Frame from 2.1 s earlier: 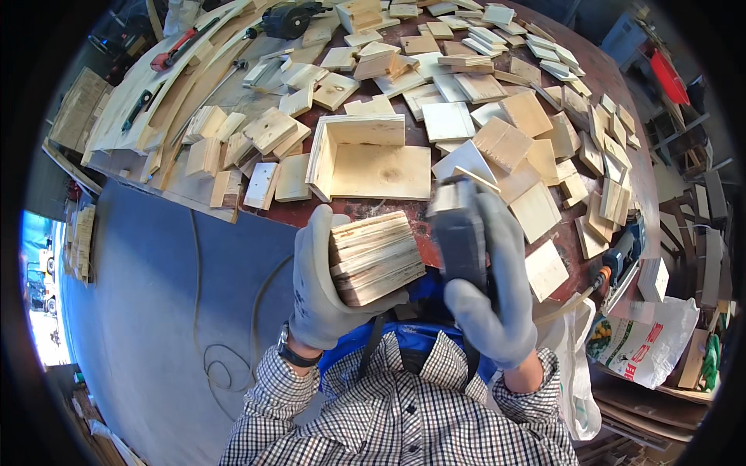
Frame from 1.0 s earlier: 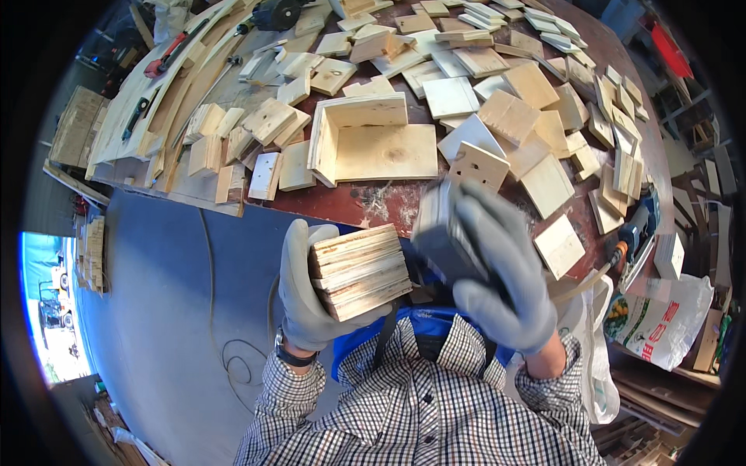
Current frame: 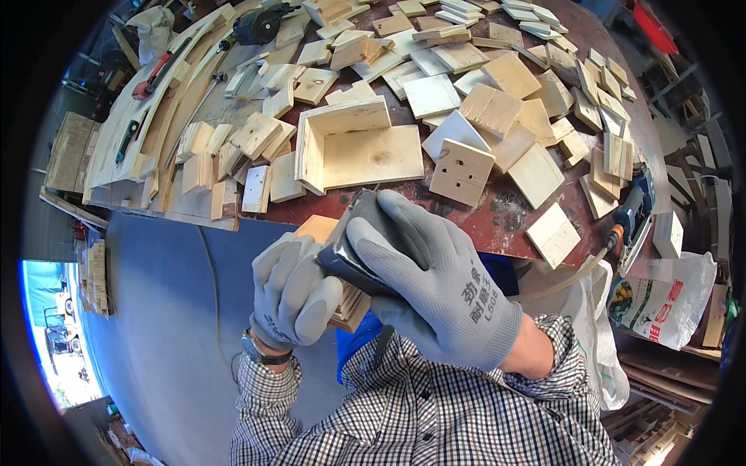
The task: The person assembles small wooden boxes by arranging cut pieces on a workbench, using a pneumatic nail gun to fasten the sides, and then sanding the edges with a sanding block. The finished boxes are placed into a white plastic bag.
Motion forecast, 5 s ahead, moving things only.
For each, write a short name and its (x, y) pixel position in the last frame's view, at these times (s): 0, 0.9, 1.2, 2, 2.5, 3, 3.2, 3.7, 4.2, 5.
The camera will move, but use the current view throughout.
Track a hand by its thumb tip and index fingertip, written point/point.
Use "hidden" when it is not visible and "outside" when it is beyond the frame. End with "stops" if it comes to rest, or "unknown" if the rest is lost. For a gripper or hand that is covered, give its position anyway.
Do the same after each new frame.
stack of plywood squares: (333, 268) (351, 287) (350, 303) (342, 262) (340, 247) (348, 260) (350, 265) (349, 265) (356, 277) (328, 282)
dark sanding block: (361, 247) (427, 262) (375, 252) (411, 231) (429, 220) (395, 225) (398, 218) (439, 213) (436, 228) (380, 226)
left hand: (340, 290)/(335, 285) (371, 323)/(329, 260) (369, 331)/(328, 253) (291, 278)/(304, 228) (372, 270)/(292, 228) (390, 278)/(309, 225) (395, 293)/(310, 236) (383, 302)/(301, 236) (386, 316)/(314, 244) (285, 308)/(293, 233)
right hand: (394, 298)/(365, 230) (444, 290)/(428, 232) (395, 301)/(355, 225) (413, 278)/(429, 196) (435, 266)/(450, 183) (414, 277)/(397, 200) (412, 262)/(398, 200) (441, 245)/(439, 174) (444, 266)/(445, 186) (396, 296)/(397, 197)

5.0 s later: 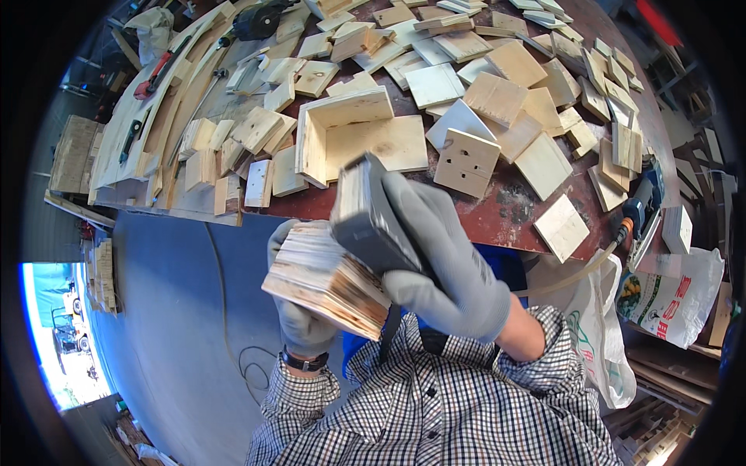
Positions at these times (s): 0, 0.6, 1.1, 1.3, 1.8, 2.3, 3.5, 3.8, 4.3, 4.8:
stack of plywood squares: (326, 280) (316, 239) (341, 220) (355, 242) (365, 230) (351, 222) (356, 272) (355, 273) (355, 282) (344, 287)
dark sanding block: (375, 221) (368, 263) (355, 273) (410, 159) (419, 212) (439, 237) (414, 227) (402, 232) (410, 241) (413, 234)
left hand: (281, 308)/(291, 230) (317, 251)/(289, 218) (289, 239)/(342, 211) (300, 240)/(353, 211) (344, 255)/(331, 222) (346, 238)/(322, 214) (352, 292)/(313, 217) (369, 299)/(303, 217) (378, 330)/(300, 228) (308, 307)/(312, 225)
right hand: (393, 293)/(392, 190) (391, 310)/(359, 235) (374, 297)/(337, 273) (412, 196)/(421, 134) (420, 217)/(422, 176) (458, 262)/(452, 189) (423, 229)/(415, 187) (405, 245)/(402, 193) (415, 245)/(414, 203) (419, 243)/(421, 194)

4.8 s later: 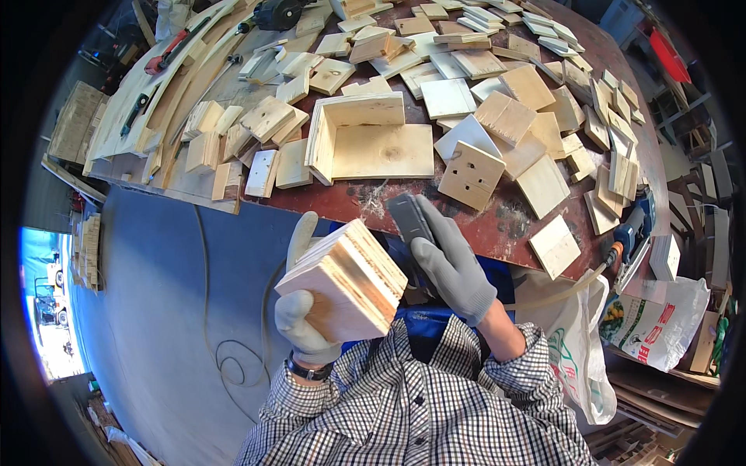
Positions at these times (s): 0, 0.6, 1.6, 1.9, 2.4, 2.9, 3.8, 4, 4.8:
stack of plywood squares: (344, 281) (341, 272) (330, 267) (334, 257) (339, 241) (339, 255) (337, 237) (358, 244) (320, 267)
dark sanding block: (414, 236) (397, 212) (358, 250) (390, 197) (376, 202) (425, 167) (372, 233) (388, 189) (422, 216)
left hand: (309, 296)/(315, 217) (286, 268)/(327, 218) (282, 248)/(322, 224) (291, 246)/(337, 228) (292, 236)/(336, 214) (304, 250)/(345, 228) (301, 238)/(354, 213) (315, 234)/(366, 223) (329, 256)/(375, 243)
right hand: (420, 245)/(424, 199) (408, 253)/(412, 177) (377, 291)/(351, 224) (406, 235)/(404, 161) (386, 255)/(393, 166) (420, 205)/(444, 136) (389, 283)/(380, 223) (393, 235)/(387, 177) (431, 242)/(437, 174)

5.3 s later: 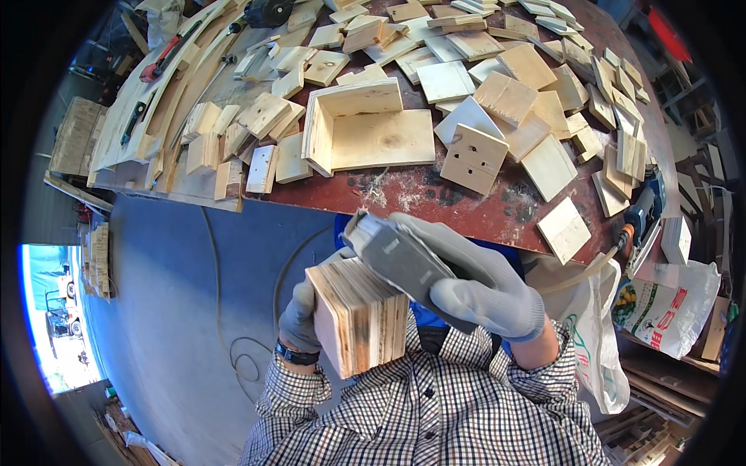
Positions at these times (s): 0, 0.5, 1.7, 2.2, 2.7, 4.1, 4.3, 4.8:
stack of plywood squares: (357, 316) (355, 273) (322, 272) (332, 246) (324, 249) (342, 231) (364, 238) (365, 252)
dark sanding block: (406, 266) (434, 242) (466, 234) (372, 217) (372, 227) (485, 239) (433, 251) (421, 233)
left hand: (297, 292)/(365, 252) (385, 314)/(343, 289) (304, 322)/(271, 231) (368, 279)/(358, 237) (380, 278)/(362, 238) (374, 267)/(294, 217) (395, 278)/(323, 224) (376, 259)/(335, 223)
right hand: (447, 292)/(405, 219) (458, 284)/(450, 200) (476, 231)/(471, 181) (398, 278)/(400, 182) (382, 299)/(396, 214) (474, 292)/(508, 216) (430, 299)/(453, 239) (422, 271)/(426, 214)

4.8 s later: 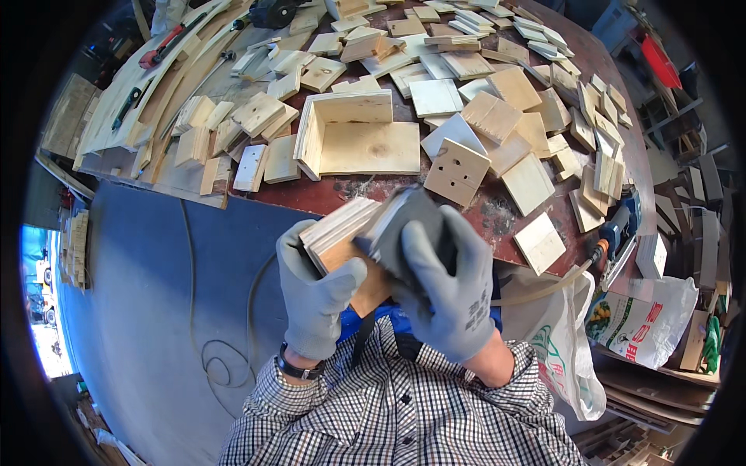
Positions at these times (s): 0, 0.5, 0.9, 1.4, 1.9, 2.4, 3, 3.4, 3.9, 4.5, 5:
stack of plywood squares: (350, 253) (347, 259) (345, 258) (341, 238) (339, 255) (318, 247) (300, 247) (323, 263) (306, 272) (319, 217) (325, 235)
dark sanding block: (406, 236) (400, 226) (379, 211) (405, 223) (372, 187) (394, 242) (421, 253) (355, 194) (348, 226) (309, 270) (403, 180)
left hand: (361, 258)/(322, 223) (342, 258)/(322, 226) (337, 249)/(321, 224) (332, 241)/(313, 213) (322, 252)/(312, 218) (279, 253)/(291, 212) (231, 259)/(275, 216) (351, 274)/(327, 228) (266, 254)/(313, 226) (283, 254)/(319, 219) (283, 241)/(329, 216)
right hand: (404, 273)/(412, 218) (394, 268)/(404, 209) (381, 265)/(378, 205) (393, 263)/(401, 198) (375, 252)/(382, 179) (402, 301)/(411, 219) (423, 301)/(432, 231) (364, 251)/(371, 172) (366, 277)/(375, 201) (329, 297)/(325, 243) (398, 221)/(423, 168)

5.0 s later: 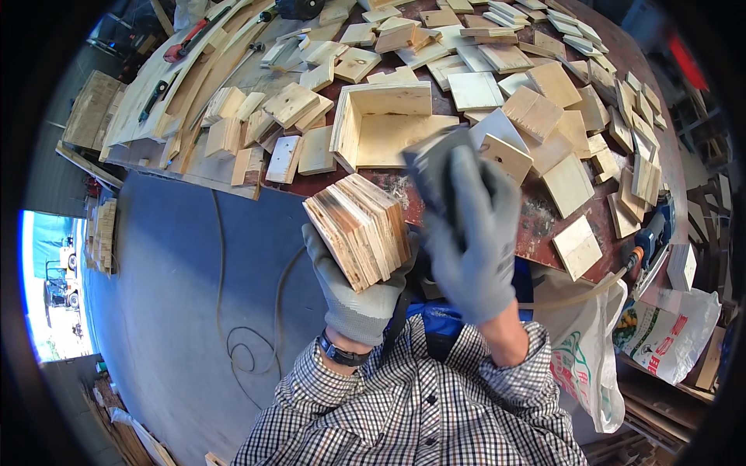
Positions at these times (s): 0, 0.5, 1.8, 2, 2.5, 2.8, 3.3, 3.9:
stack of plywood squares: (357, 231) (374, 228) (321, 216) (348, 224) (379, 225) (376, 224) (387, 234) (400, 222)
dark sanding block: (441, 177) (447, 192) (459, 255) (471, 241) (400, 294) (405, 262) (454, 178) (384, 287)
left hand: (313, 236)/(361, 211) (378, 234)/(393, 207) (299, 215)/(348, 195) (409, 246)/(394, 210) (426, 280)/(406, 233) (426, 280)/(410, 233) (332, 227)/(388, 207) (378, 251)/(409, 222)
right hand: (434, 220)/(462, 165) (431, 239)/(476, 155) (509, 242)/(442, 227) (506, 256)/(478, 211) (417, 302)/(394, 288) (417, 288)/(399, 255) (450, 235)/(450, 186) (406, 280)/(382, 256)

